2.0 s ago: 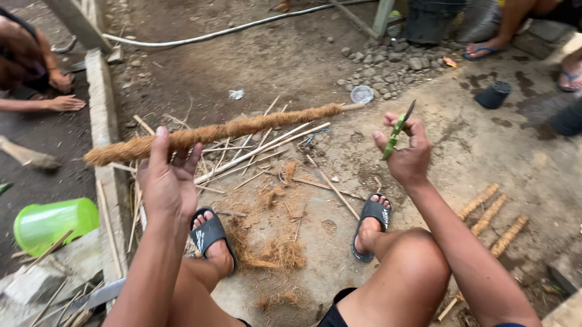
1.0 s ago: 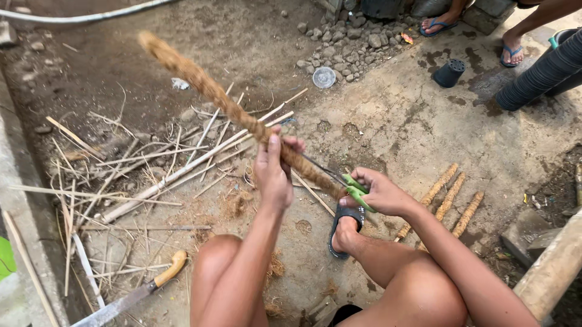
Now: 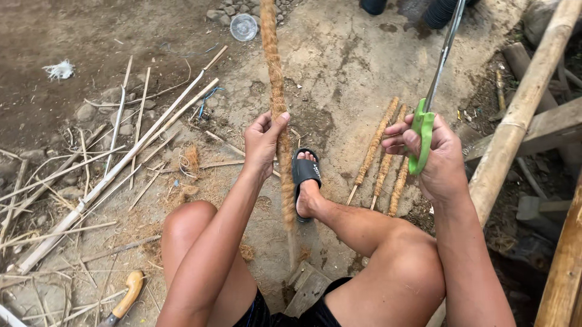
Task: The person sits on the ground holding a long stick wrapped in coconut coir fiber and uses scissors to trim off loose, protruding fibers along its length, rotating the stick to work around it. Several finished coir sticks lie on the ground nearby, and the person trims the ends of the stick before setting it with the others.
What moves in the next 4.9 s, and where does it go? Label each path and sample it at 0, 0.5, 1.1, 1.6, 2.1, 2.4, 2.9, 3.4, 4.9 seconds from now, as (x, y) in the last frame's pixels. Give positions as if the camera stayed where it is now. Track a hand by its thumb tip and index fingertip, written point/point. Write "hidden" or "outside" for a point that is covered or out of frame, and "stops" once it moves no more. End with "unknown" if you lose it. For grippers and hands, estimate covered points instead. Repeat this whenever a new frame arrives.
long coir-wrapped stick: (279, 118) (284, 144) (276, 160) (231, 163) (240, 185) (251, 184) (249, 183) (249, 194) (260, 201)
green-handled scissors: (429, 102) (499, 116) (410, 138) (281, 176) (272, 190) (276, 182) (278, 192) (279, 194) (289, 187)
left hand: (285, 117)/(283, 112) (295, 127)/(286, 124) (276, 137)/(281, 138) (236, 162)/(228, 149) (245, 175)/(227, 145) (255, 172)/(241, 143) (246, 167)/(237, 141) (242, 165)/(249, 143) (263, 180)/(252, 153)
right hand: (407, 131)/(408, 120) (515, 126)/(461, 132) (390, 163)/(382, 160) (260, 200)/(275, 178) (270, 210)/(279, 192) (268, 208)/(279, 195) (274, 205)/(283, 205) (274, 208)/(288, 203) (278, 207)/(302, 204)

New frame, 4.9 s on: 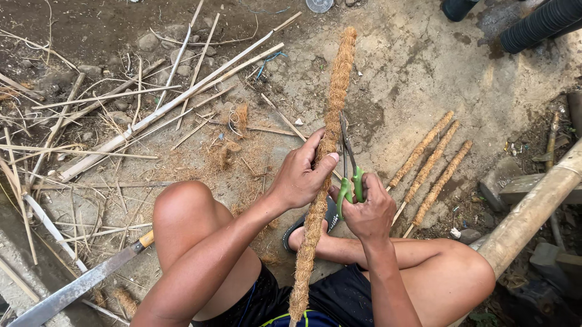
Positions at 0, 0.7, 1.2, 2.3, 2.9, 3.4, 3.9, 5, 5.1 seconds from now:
long coir-wrapped stick: (323, 177) (285, 123) (267, 110) (309, 127) (319, 126) (328, 123) (327, 121) (317, 125) (318, 125)
green-handled scissors: (348, 171) (328, 203) (310, 226) (328, 212) (327, 207) (329, 198) (336, 200) (325, 207) (323, 206)
left hand: (335, 157)/(326, 128) (299, 127)/(274, 83) (264, 102)/(254, 84) (305, 121)/(309, 120) (315, 124)/(316, 117) (323, 130)/(321, 120) (324, 128)/(320, 117) (311, 120)/(315, 112) (311, 120)/(315, 112)
right hand: (332, 188)/(357, 191) (305, 223)/(305, 218) (288, 247)/(294, 231) (313, 236)/(327, 213) (317, 222)/(321, 217) (311, 216)/(330, 201) (318, 219)/(333, 208) (307, 228)/(321, 207) (310, 225)/(319, 206)

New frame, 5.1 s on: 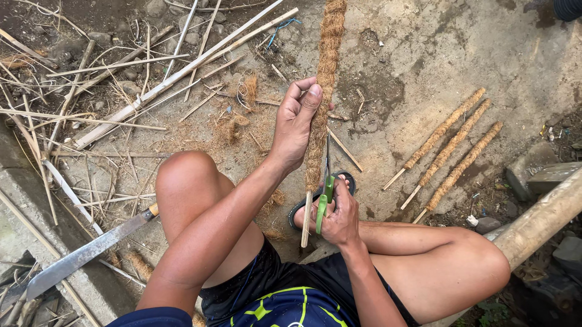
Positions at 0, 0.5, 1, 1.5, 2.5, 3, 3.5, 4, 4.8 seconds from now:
long coir-wrapped stick: (324, 95) (326, 96) (326, 97) (327, 96) (319, 88) (307, 81) (312, 85) (317, 87) (307, 91)
green-handled scissors: (327, 183) (328, 181) (327, 188) (330, 182) (336, 189) (336, 198) (352, 194) (352, 196) (341, 199)
left hand: (316, 89)/(322, 81) (317, 89)/(325, 82) (316, 89)/(326, 82) (318, 89)/(328, 82) (313, 86)/(317, 77) (313, 83)/(301, 70) (307, 77)/(309, 78) (312, 89)/(313, 78) (303, 83)/(313, 83)
right hand: (312, 202)/(324, 183) (311, 201)/(324, 186) (311, 206)/(323, 190) (313, 198)/(325, 186) (322, 217)/(317, 199) (322, 226)/(314, 207) (313, 207)/(321, 195) (317, 214)/(321, 201) (313, 229)/(317, 207)

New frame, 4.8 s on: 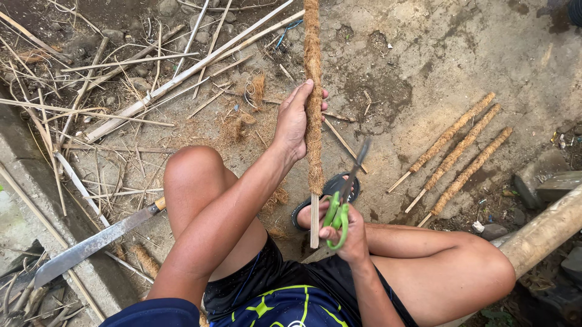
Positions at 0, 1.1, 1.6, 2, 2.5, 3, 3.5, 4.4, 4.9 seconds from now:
long coir-wrapped stick: (314, 91) (336, 114) (336, 115) (339, 111) (341, 105) (343, 106) (346, 109) (350, 116) (351, 117)
green-handled scissors: (345, 200) (346, 172) (349, 175) (346, 173) (349, 171) (351, 171) (352, 165) (352, 168) (351, 171)
left hand: (310, 83)/(320, 83) (335, 106)/(341, 105) (334, 104)/(341, 107) (334, 103)/(343, 106) (334, 106)/(338, 100) (337, 106)/(340, 100) (342, 114)/(343, 109) (342, 118)/(348, 116) (343, 118)/(348, 115)
right hand: (316, 228)/(321, 207) (335, 185)/(354, 191) (330, 188)/(348, 191) (329, 188)/(349, 183) (334, 185)/(356, 186) (333, 185)/(355, 185) (338, 175)/(357, 184) (334, 176)/(353, 184) (330, 181)/(351, 180)

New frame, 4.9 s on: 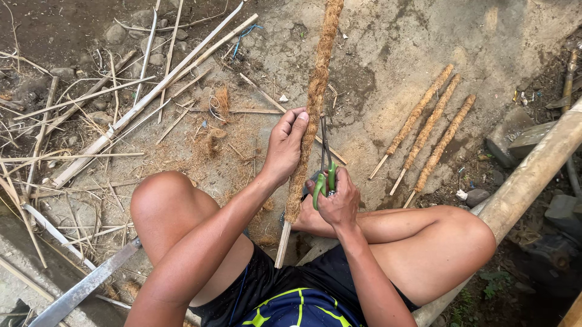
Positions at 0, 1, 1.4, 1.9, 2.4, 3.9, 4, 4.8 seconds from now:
long coir-wrapped stick: (313, 114) (323, 114) (329, 116) (325, 118) (326, 116) (317, 116) (307, 112) (381, 95)
green-handled scissors: (325, 166) (334, 161) (341, 156) (340, 161) (337, 163) (336, 174) (321, 193) (350, 206)
left hand: (304, 116)/(311, 112) (311, 123)/(320, 120) (319, 127)/(324, 122) (317, 123)/(322, 119) (317, 125)/(322, 119) (307, 126)/(310, 121) (301, 128)/(302, 120) (354, 132)/(362, 118)
right hand: (306, 180)/(327, 175) (313, 173)/(337, 170) (322, 165)/(346, 166) (319, 173)/(339, 171) (317, 174)/(341, 171) (324, 181)/(320, 180) (296, 206)/(300, 195) (323, 221)/(326, 212)

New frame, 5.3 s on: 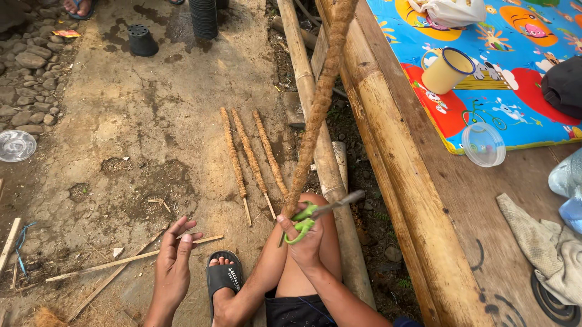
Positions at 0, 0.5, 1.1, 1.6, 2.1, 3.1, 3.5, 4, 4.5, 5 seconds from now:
long coir-wrapped stick: (316, 123) (343, 111) (331, 114) (326, 116) (319, 119) (290, 124) (284, 129) (279, 131) (149, 208) (129, 224)
green-handled scissors: (314, 215) (327, 212) (319, 219) (316, 220) (314, 221) (298, 228) (295, 231) (291, 236) (233, 289) (211, 281)
left hand: (187, 236)/(186, 218) (196, 238)/(194, 221) (202, 238)/(200, 222) (204, 240)/(202, 223) (207, 240)/(203, 222) (211, 239)/(206, 221) (215, 240)/(210, 221) (206, 239)/(202, 221) (140, 235)/(158, 219) (130, 241)/(142, 231)
right hand: (282, 219)/(296, 206) (289, 210)/(307, 199) (284, 218)/(299, 207) (280, 218)/(297, 208) (277, 219)/(295, 209) (263, 233)/(279, 219) (259, 235)/(276, 221) (257, 240)/(270, 228) (214, 314)/(218, 289) (208, 304)/(210, 278)

